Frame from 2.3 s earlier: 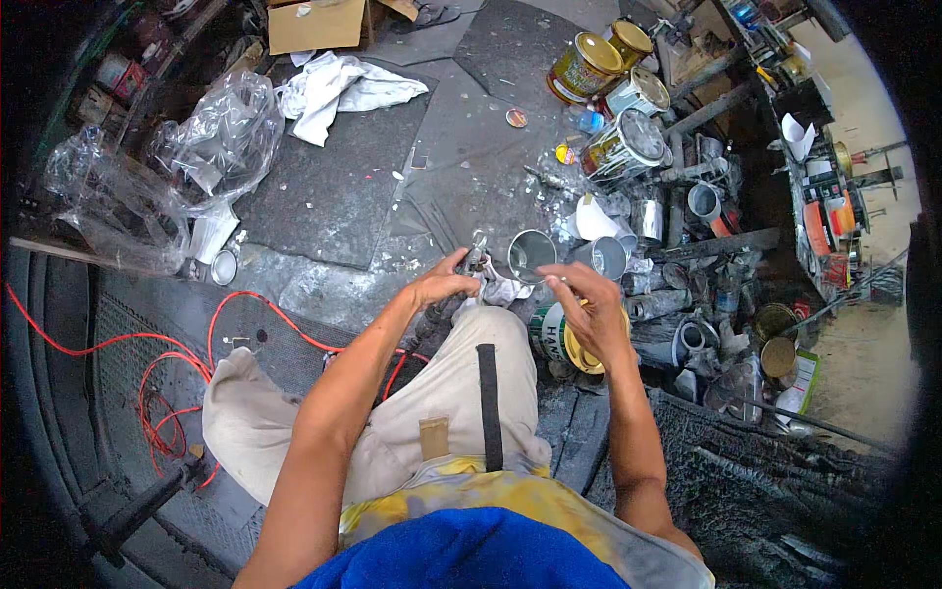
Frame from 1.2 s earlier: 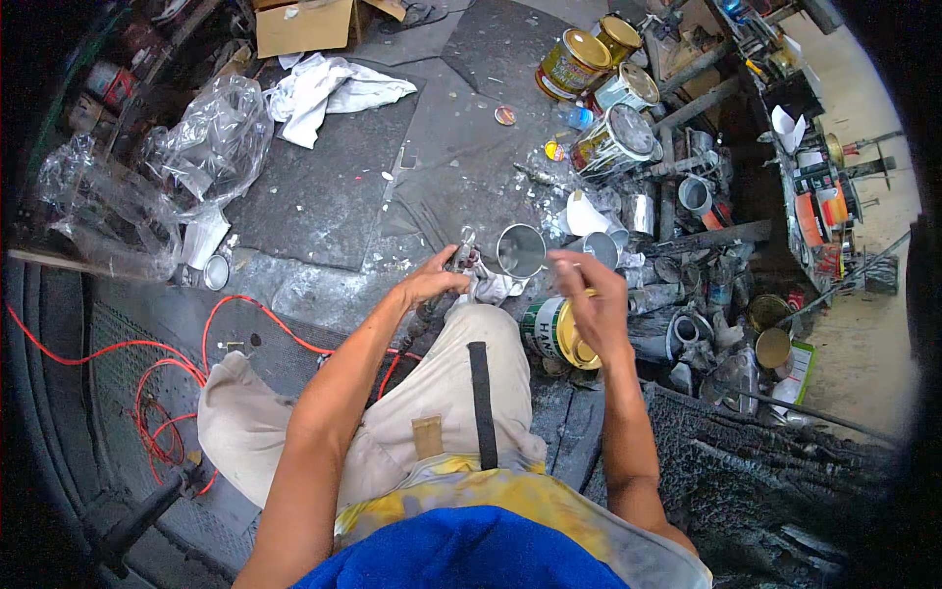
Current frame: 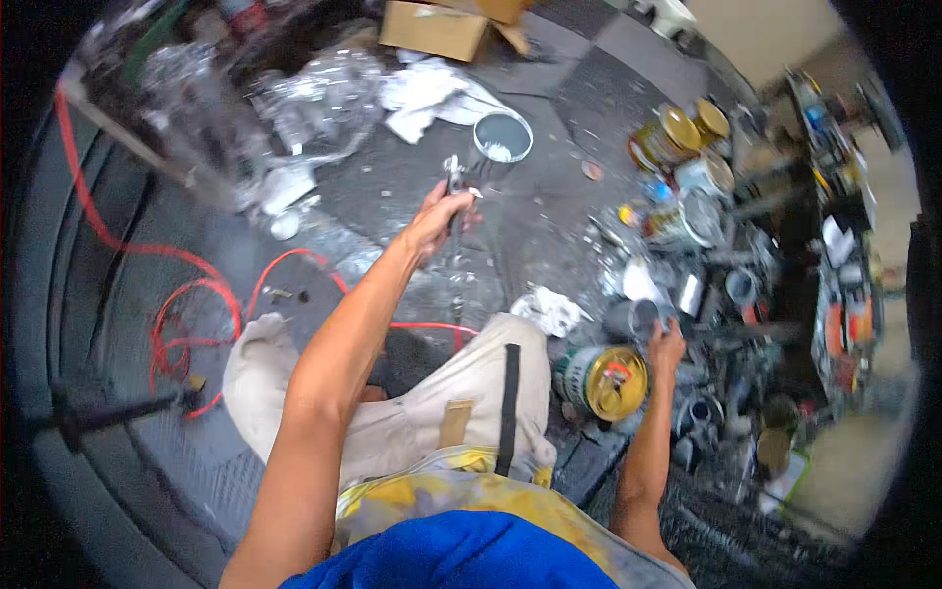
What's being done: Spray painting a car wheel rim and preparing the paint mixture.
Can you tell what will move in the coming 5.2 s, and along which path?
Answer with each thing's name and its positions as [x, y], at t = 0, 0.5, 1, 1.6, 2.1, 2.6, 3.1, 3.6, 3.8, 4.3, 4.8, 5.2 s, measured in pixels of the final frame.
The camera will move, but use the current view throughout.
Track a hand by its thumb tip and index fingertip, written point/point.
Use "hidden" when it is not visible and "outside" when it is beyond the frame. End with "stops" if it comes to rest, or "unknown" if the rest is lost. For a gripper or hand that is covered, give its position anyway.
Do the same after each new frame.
metal spray gun with paint cup: [471, 171] [189, 135] [62, 365] [51, 277] hidden hidden hidden hidden hidden hidden hidden hidden
left hand: [468, 200]/[467, 185] [198, 137]/[201, 141] [43, 336]/[58, 339] [56, 275]/[75, 262] [149, 399]/[131, 363] unknown
right hand: [657, 320]/[668, 318] [547, 306]/[545, 286] [279, 260]/[275, 236] [83, 314]/[64, 281] unknown

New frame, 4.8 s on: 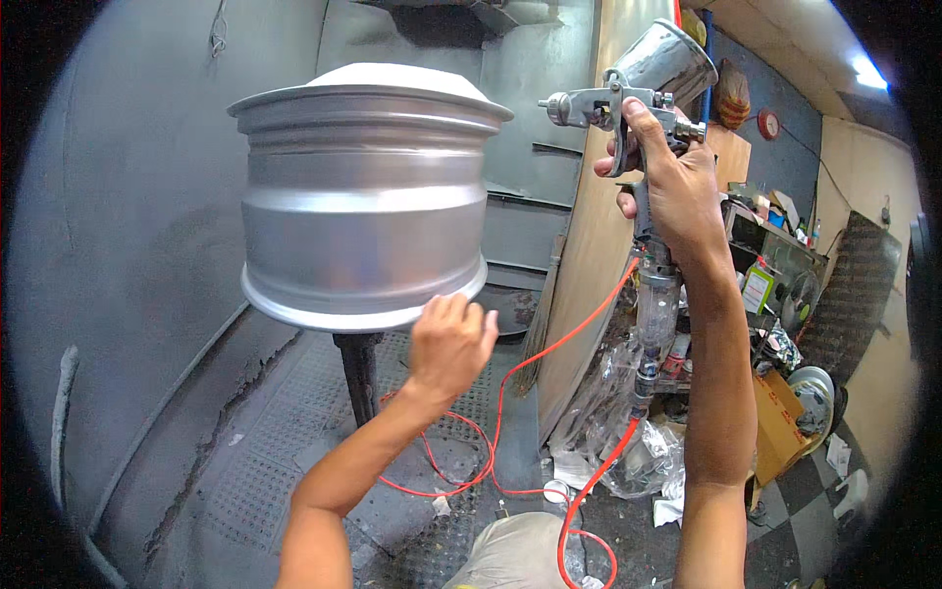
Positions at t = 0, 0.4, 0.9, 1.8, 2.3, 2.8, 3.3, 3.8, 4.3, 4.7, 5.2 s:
metal spray gun with paint cup: [633, 100] [612, 93] [611, 93] [624, 136] [620, 140] [621, 125] [622, 81] [610, 58] [647, 105] [635, 170] [616, 165]
left hand: [488, 322]/[475, 319] [415, 307]/[411, 305] [274, 309]/[281, 301] [521, 303]/[511, 290] [321, 328]/[319, 323] [417, 337]/[411, 323] [366, 322]/[361, 317] [440, 332]/[434, 316] [373, 322]/[368, 311] [352, 327]/[350, 309] [524, 307]/[510, 299]
right hand: [631, 100]/[614, 124] [603, 91]/[594, 116] [602, 93]/[590, 116] [613, 141]/[603, 150] [612, 142]/[595, 166] [617, 129]/[606, 143] [612, 78]/[597, 104] [600, 55]/[592, 84] [650, 103]/[618, 137] [625, 176]/[617, 182] [603, 174]/[595, 182]

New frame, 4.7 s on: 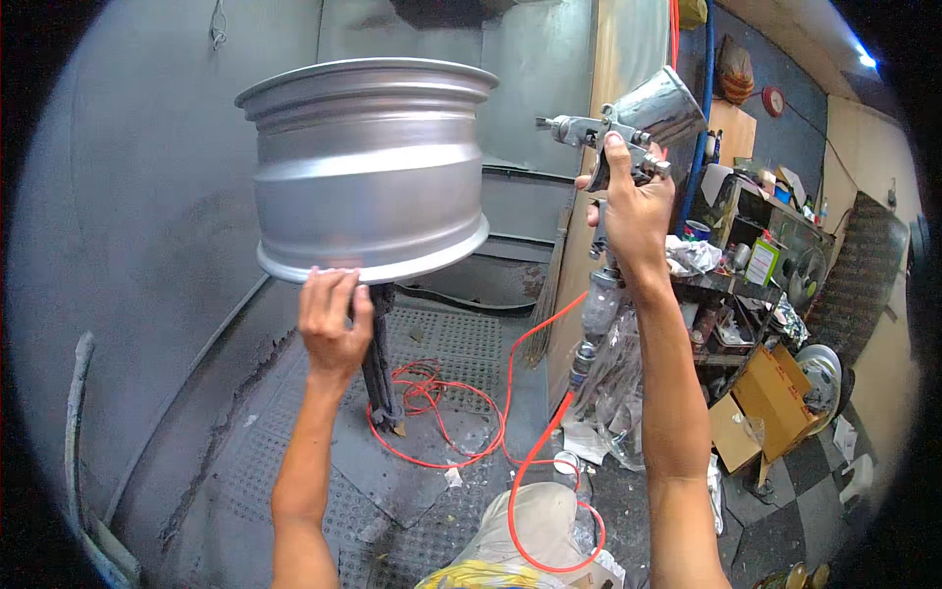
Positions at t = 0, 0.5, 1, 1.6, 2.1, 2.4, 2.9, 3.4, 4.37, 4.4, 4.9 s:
metal spray gun with paint cup: [621, 130] [602, 125] [604, 122] [605, 120] [602, 113] [595, 109] [619, 122] [597, 116] [625, 124] [625, 128] [620, 261]
left hand: [359, 291]/[356, 274] [525, 270]/[511, 262] [340, 287]/[339, 280] [503, 288]/[491, 275] [486, 283]/[473, 270] [462, 286]/[450, 273] [404, 291]/[400, 279] [492, 280]/[478, 277] [460, 292]/[447, 288] [457, 294]/[444, 289] [281, 41]/[279, 40]
right hand: [611, 135]/[605, 142] [589, 133]/[583, 142] [588, 128]/[583, 139] [592, 126]/[585, 138] [585, 117]/[581, 135] [587, 117]/[574, 131] [609, 128]/[597, 139] [596, 119]/[572, 143] [627, 135]/[603, 148] [631, 140]/[608, 153] [612, 273]/[605, 276]

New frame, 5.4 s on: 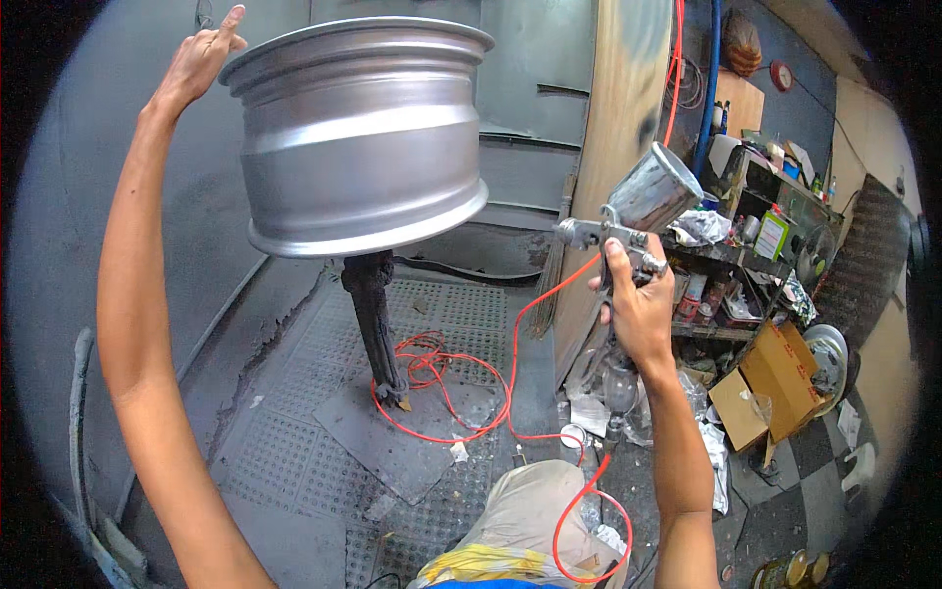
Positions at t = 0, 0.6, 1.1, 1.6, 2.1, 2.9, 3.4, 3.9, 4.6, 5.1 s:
metal spray gun with paint cup: [630, 233] [595, 245] [610, 219] [575, 270] [554, 280] [550, 290] [536, 307] [629, 223] [600, 212] [581, 214]
left hand: [243, 21]/[236, 45] [237, 23]/[240, 53] [212, 40]/[228, 69] [287, 5]/[277, 37] outside/[422, 8] outside/[300, 26] outside/[281, 27] [276, 15]/[269, 34] outside [277, 19]/[260, 42]
right hand: [611, 244]/[611, 247] [594, 258]/[588, 262] [599, 229]/[595, 235] [560, 282]/[560, 278] [540, 300]/[543, 290] [530, 315]/[536, 301] [526, 335]/[529, 316] [618, 233]/[615, 238] [586, 220]/[585, 228] [569, 224]/[568, 230]

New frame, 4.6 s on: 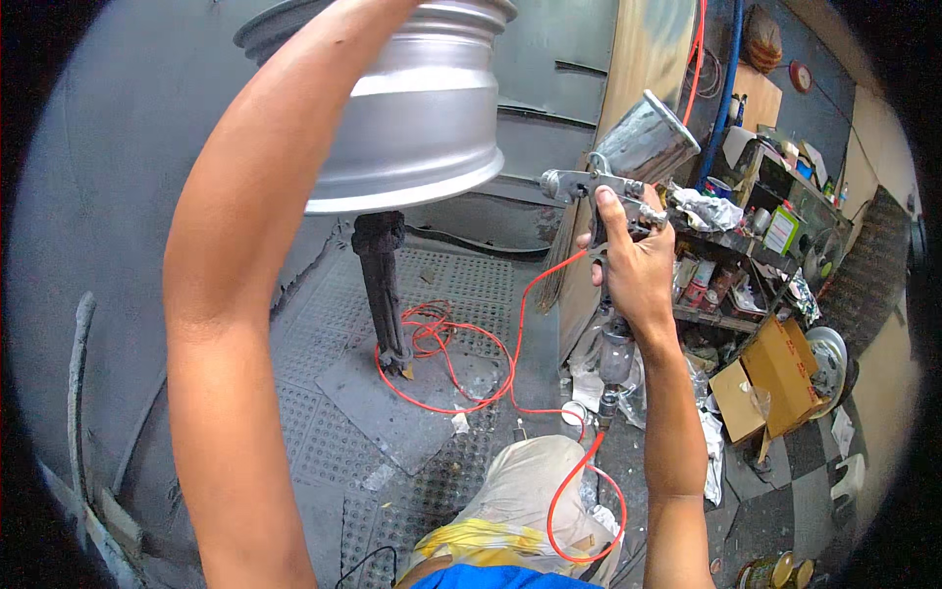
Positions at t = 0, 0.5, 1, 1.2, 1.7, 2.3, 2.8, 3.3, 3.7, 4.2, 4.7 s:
metal spray gun with paint cup: [618, 183] [599, 182] [594, 191] [600, 197] [593, 206] [625, 234] [594, 237] [639, 202] [607, 230] [579, 263] [608, 233]
left hand: outside outside/[278, 4] outside outside outside outside outside outside outside outside outside/[286, 10]
right hand: [605, 189]/[602, 198] [588, 191]/[585, 198] [580, 203]/[580, 211] [583, 210]/[582, 212] [581, 225]/[577, 225] [613, 241]/[610, 245] [591, 253]/[582, 250] [625, 211]/[622, 217] [606, 242]/[594, 247] [564, 282]/[567, 271] [596, 238]/[594, 239]

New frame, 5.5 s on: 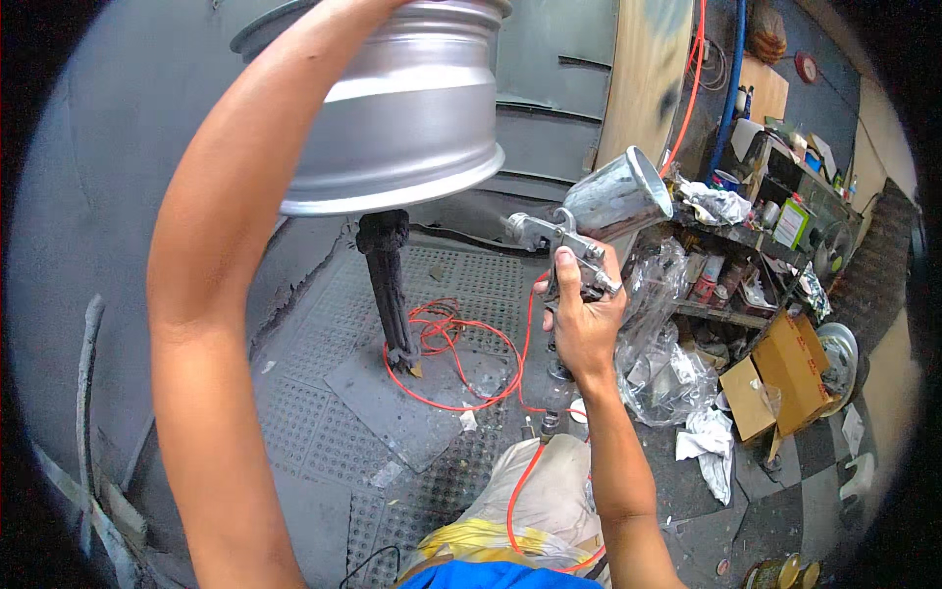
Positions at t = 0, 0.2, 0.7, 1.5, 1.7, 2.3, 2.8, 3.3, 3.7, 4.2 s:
metal spray gun with paint cup: [577, 239] [572, 239] [550, 251] [604, 255] [565, 264] [618, 274] [586, 334] [630, 294] [717, 196] [672, 135]
silver wheel rim masked with newspaper: [383, 97] [380, 98] [380, 99] [383, 101] [382, 99] [384, 101] [373, 125] stops
left hand: outside outside outside outside outside outside [567, 387]/[583, 367] [651, 338]/[632, 307] [820, 316]/[802, 326] [793, 222]/[773, 221]
right hand: [563, 251]/[566, 245] [558, 253]/[560, 247] [534, 269]/[540, 260] [588, 280]/[590, 269] [552, 289]/[556, 273] [604, 299]/[612, 278] [569, 396]/[574, 383] [612, 386]/[614, 347] [736, 161]/[724, 168] [691, 108]/[670, 121]

